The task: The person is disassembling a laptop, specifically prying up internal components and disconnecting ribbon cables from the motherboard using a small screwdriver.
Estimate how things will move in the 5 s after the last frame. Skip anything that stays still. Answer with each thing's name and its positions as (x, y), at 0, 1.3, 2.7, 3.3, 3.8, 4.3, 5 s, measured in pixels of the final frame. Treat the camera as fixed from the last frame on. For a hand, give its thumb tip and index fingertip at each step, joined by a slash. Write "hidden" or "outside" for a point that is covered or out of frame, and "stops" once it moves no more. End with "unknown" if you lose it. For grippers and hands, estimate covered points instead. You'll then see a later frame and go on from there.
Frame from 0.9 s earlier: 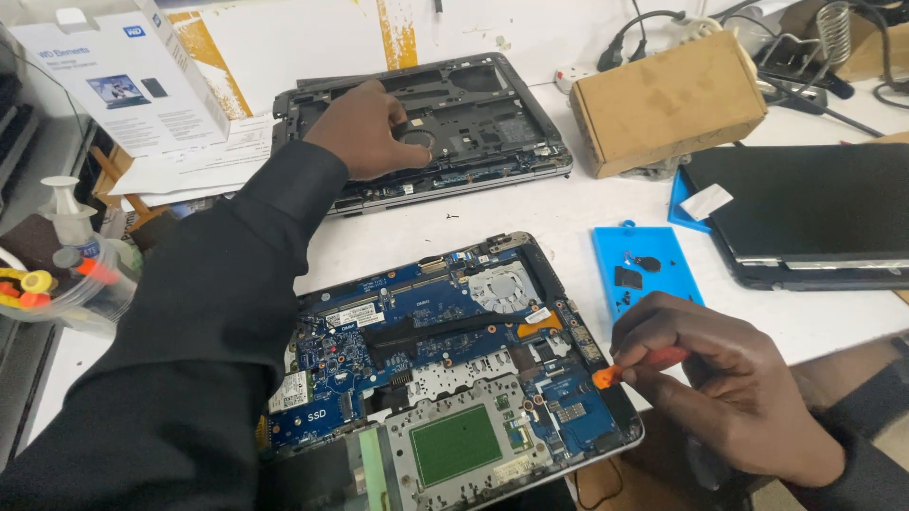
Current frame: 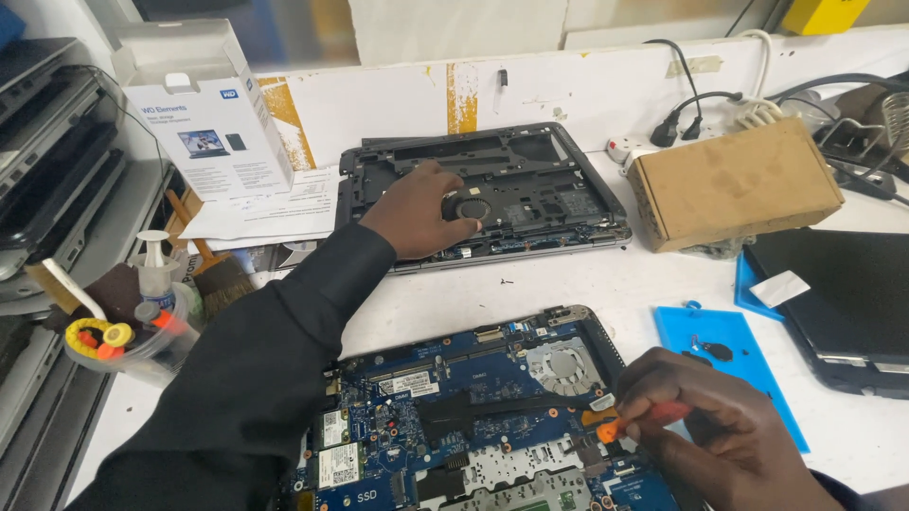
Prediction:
orange and red screwdriver: (635, 422) (665, 347) (604, 419) (612, 410) (623, 449) (622, 436) (617, 386)
left hand: (478, 226)/(462, 185) outside outside outside outside outside (584, 505)/(585, 421)
right hand: (634, 422)/(619, 420) (623, 372)/(610, 332) (582, 465)/(557, 398) (594, 466)/(567, 404) (596, 478)/(578, 427) (592, 486)/(578, 430) (607, 415)/(572, 372)

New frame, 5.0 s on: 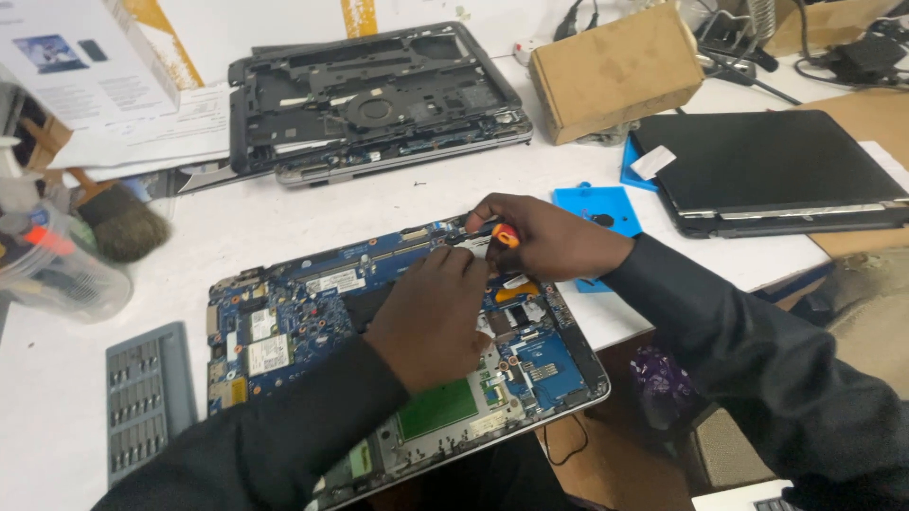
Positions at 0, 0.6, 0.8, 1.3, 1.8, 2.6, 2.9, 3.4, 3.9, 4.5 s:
orange and red screwdriver: (504, 237) (621, 341) (616, 345) (616, 343) (615, 343) (587, 307) (593, 305) (595, 306) (579, 301) (580, 298)
left hand: (484, 333)/(483, 273) (501, 324)/(494, 277) (493, 322)/(488, 286) (487, 318)/(487, 288) (492, 321)/(496, 279) (490, 315)/(499, 277) (493, 315)/(499, 276) (491, 313)/(498, 277) (490, 315)/(499, 278) (496, 290)/(509, 272)
right hand: (497, 261)/(468, 234) (579, 339)/(573, 318) (582, 340)/(564, 320) (585, 339)/(564, 321) (585, 339)/(566, 320) (563, 322)/(559, 290) (566, 320)/(563, 297) (568, 335)/(561, 287) (553, 323)/(558, 267) (548, 317)/(546, 258)

